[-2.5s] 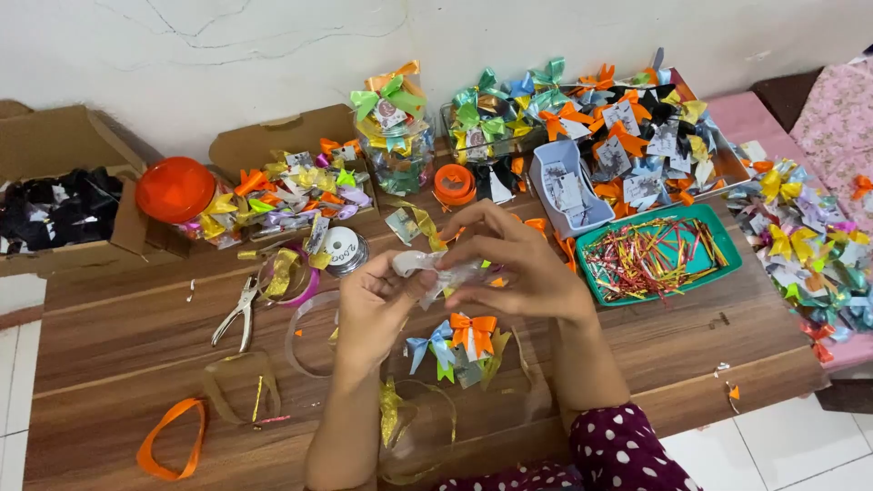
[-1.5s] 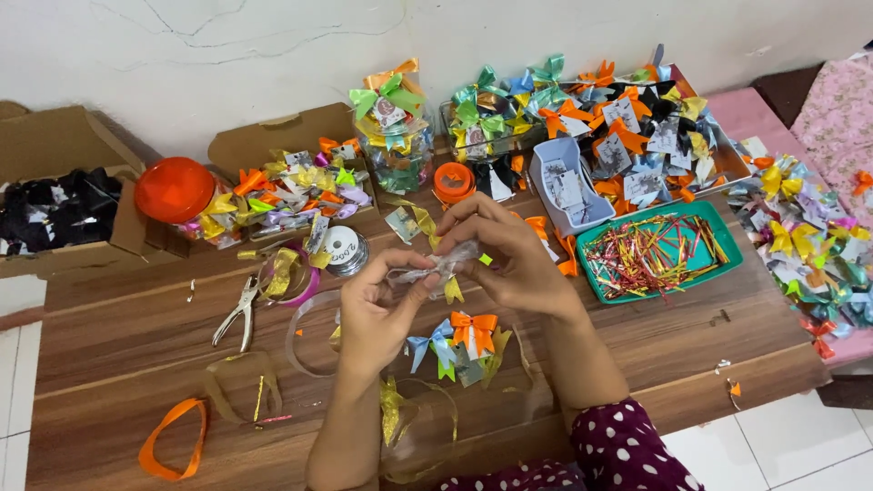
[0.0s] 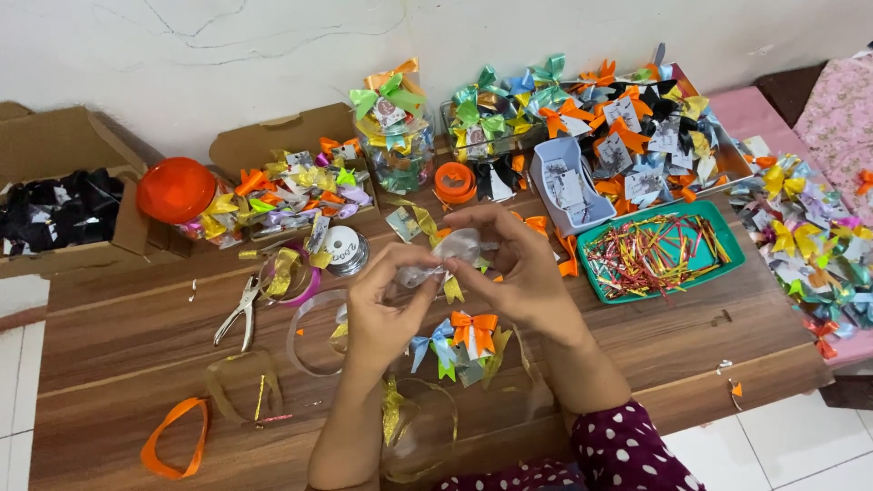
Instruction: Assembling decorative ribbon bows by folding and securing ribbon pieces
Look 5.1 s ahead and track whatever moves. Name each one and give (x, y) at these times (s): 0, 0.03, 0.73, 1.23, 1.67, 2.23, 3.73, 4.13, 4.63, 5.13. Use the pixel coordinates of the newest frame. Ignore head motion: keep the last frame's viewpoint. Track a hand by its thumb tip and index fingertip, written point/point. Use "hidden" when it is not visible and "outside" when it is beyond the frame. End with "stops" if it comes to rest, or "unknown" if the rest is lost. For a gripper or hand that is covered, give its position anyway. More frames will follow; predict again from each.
sheer silver ribbon bow: (442, 262) (442, 262) (443, 264) (447, 265) (424, 263) (422, 270) (432, 261) (432, 265) (441, 269) (430, 263)
left hand: (439, 274)/(441, 261) (439, 276)/(440, 264) (442, 284)/(442, 272) (448, 290)/(445, 276) (424, 285)/(415, 271) (418, 290)/(408, 277) (427, 277)/(429, 269) (427, 283)/(427, 279) (436, 285)/(440, 281) (436, 282)/(425, 269)
right hand: (448, 268)/(448, 216) (448, 268)/(448, 215) (447, 272)/(446, 217) (457, 275)/(450, 215) (653, 239)/(684, 238) (676, 250)/(682, 249) (450, 275)/(443, 266) (456, 279)/(426, 267) (460, 261)/(433, 254) (456, 279)/(440, 261)

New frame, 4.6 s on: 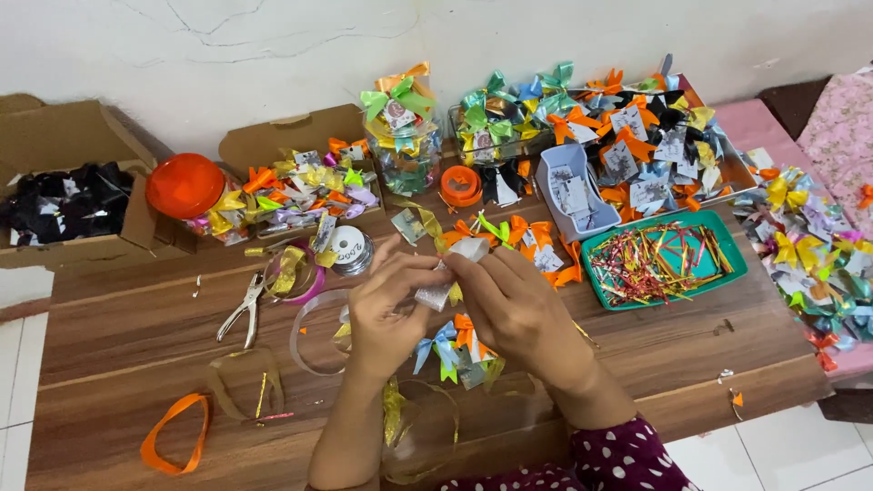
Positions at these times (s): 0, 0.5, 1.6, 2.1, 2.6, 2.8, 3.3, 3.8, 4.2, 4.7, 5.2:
sheer silver ribbon bow: (447, 270) (437, 263) (446, 281) (473, 314) (427, 275) (418, 269) (425, 267) (445, 276) (446, 277) (430, 266) (426, 266)
red metallic twist tie: (442, 263) (448, 267) (438, 257) (469, 305) (424, 264) (413, 257) (435, 267) (448, 274) (449, 273) (436, 273) (429, 269)
left hand: (442, 286)/(447, 282) (441, 283)/(431, 270) (458, 297)/(449, 282) (471, 333)/(464, 317) (421, 278)/(421, 275) (399, 278)/(411, 269) (415, 270)/(424, 278) (433, 275)/(449, 262) (438, 286)/(444, 278) (432, 274)/(419, 257) (427, 274)/(418, 256)
right hand: (467, 262)/(441, 255) (463, 280)/(448, 261) (451, 273)/(447, 261) (479, 288)/(454, 292) (439, 272)/(431, 271) (437, 265)/(429, 261) (465, 264)/(435, 252) (448, 279)/(447, 256) (453, 267)/(450, 263) (448, 295)/(457, 218) (452, 262)/(442, 278)

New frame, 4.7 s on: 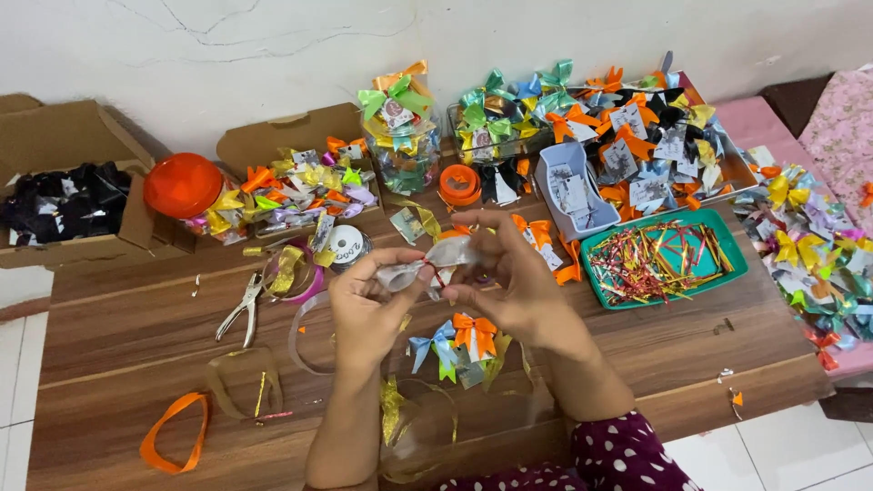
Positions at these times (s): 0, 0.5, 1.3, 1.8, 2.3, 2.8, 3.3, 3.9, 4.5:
sheer silver ribbon bow: (428, 266) (424, 266) (410, 262) (433, 280) (442, 284) (438, 285) (432, 285) (431, 281) (438, 277)
red metallic twist tie: (434, 273) (427, 269) (414, 266) (445, 273) (465, 284) (466, 292) (459, 282) (452, 269) (456, 265)
left hand: (430, 274)/(417, 257) (425, 274)/(416, 256) (413, 269)/(404, 254) (444, 282)/(437, 261) (463, 295)/(453, 265) (447, 296)/(450, 268) (448, 297)/(448, 269) (445, 288)/(441, 266) (451, 279)/(445, 260)
right hand: (446, 295)/(454, 218) (449, 262)/(440, 279) (419, 315)/(417, 288) (462, 263)/(446, 276) (470, 261)/(462, 271) (456, 278)/(454, 276) (459, 261)/(444, 276) (454, 289)/(453, 274) (448, 255)/(454, 264)

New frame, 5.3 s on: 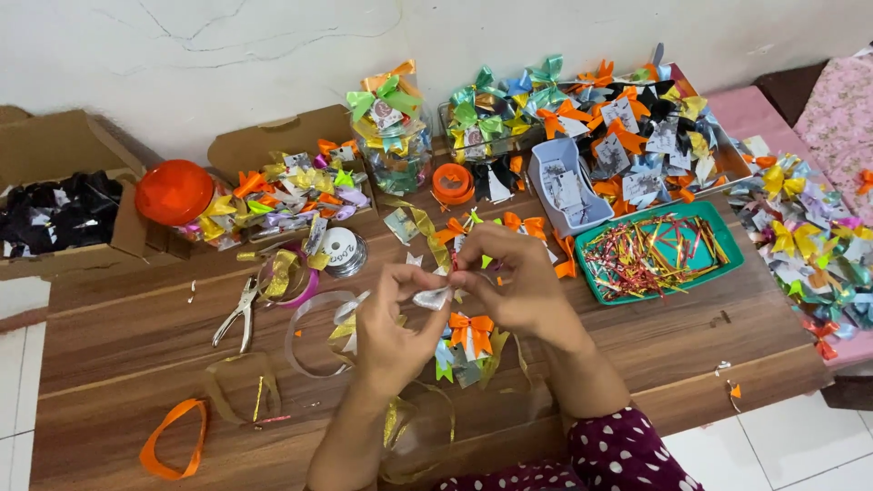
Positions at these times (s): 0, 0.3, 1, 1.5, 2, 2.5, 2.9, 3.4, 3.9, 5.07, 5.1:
sheer silver ribbon bow: (435, 296) (438, 298) (424, 289) (435, 282) (423, 285) (423, 288) (421, 288) (421, 296) (418, 295) (417, 263) (418, 262)
red metallic twist tie: (454, 265) (454, 270) (451, 269) (458, 246) (452, 260) (450, 264) (444, 271) (444, 275) (441, 279) (414, 260) (415, 260)
left hand: (448, 298)/(428, 287) (453, 304)/(435, 288) (453, 299)/(444, 286) (437, 297)/(441, 287) (446, 287)/(443, 272) (447, 292)/(444, 275) (445, 293)/(439, 283) (450, 290)/(441, 283) (443, 289)/(439, 284) (418, 263)/(409, 260) (420, 264)/(410, 261)
right hand: (447, 276)/(454, 273) (456, 280)/(451, 274) (445, 287)/(442, 276) (454, 264)/(462, 262) (447, 278)/(448, 269) (448, 271)/(444, 267) (444, 272)/(436, 273) (438, 275)/(439, 277) (435, 269)/(437, 273) (416, 264)/(457, 220) (416, 265)/(458, 219)

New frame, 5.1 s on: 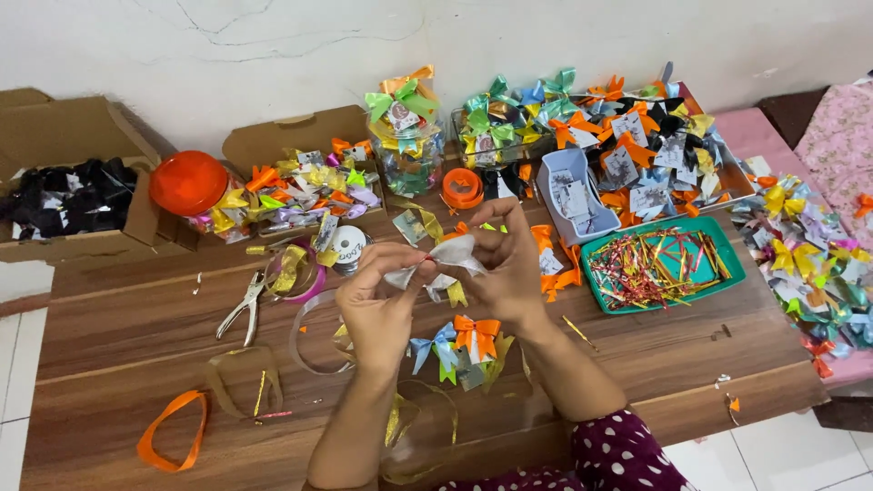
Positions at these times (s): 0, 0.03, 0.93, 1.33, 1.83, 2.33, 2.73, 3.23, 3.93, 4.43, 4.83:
sheer silver ribbon bow: (434, 261) (434, 260) (423, 274) (451, 255) (440, 272) (439, 265) (444, 263) (446, 275) (439, 279) (436, 278) (448, 272)
red metallic twist tie: (431, 258) (432, 258) (444, 266) (457, 254) (451, 270) (444, 267) (446, 263) (454, 275) (461, 270) (465, 279) (453, 277)
left hand: (435, 261)/(426, 257) (436, 262)/(427, 258) (440, 271)/(437, 265) (437, 281)/(435, 240) (430, 282)/(426, 264) (421, 269)/(415, 266) (426, 270)/(422, 266) (441, 280)/(433, 262) (461, 288)/(445, 261) (461, 285)/(452, 273) (451, 284)/(443, 279)
right hand: (432, 262)/(474, 220) (432, 263)/(475, 220) (444, 257)/(447, 257) (469, 243)/(465, 224) (456, 263)/(461, 265) (465, 263)/(462, 268) (458, 272)/(451, 248) (455, 278)/(451, 266) (460, 263)/(461, 264) (457, 262)/(455, 271) (459, 269)/(446, 252)

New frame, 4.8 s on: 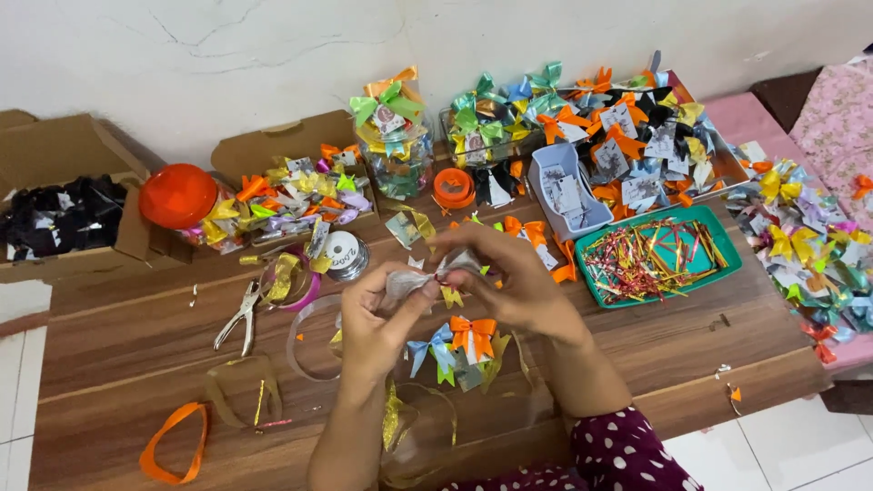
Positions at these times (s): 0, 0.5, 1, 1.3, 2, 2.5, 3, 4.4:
sheer silver ribbon bow: (432, 276) (427, 265) (415, 257) (434, 263) (414, 259) (415, 266) (420, 261) (432, 260)
red metallic twist tie: (438, 280) (430, 275) (424, 278) (439, 270) (418, 281) (421, 282) (425, 283) (434, 266)
left hand: (437, 286)/(429, 282) (423, 271)/(417, 267) (410, 266)/(406, 265) (438, 278)/(431, 262) (405, 267)/(413, 274) (419, 275)/(419, 276) (412, 264)/(415, 258) (429, 272)/(426, 258)
right hand: (442, 272)/(427, 256) (447, 273)/(454, 214) (435, 264)/(437, 226) (450, 257)/(443, 235) (455, 243)/(444, 262) (429, 279)/(445, 233) (423, 292)/(443, 227) (441, 248)/(440, 242)

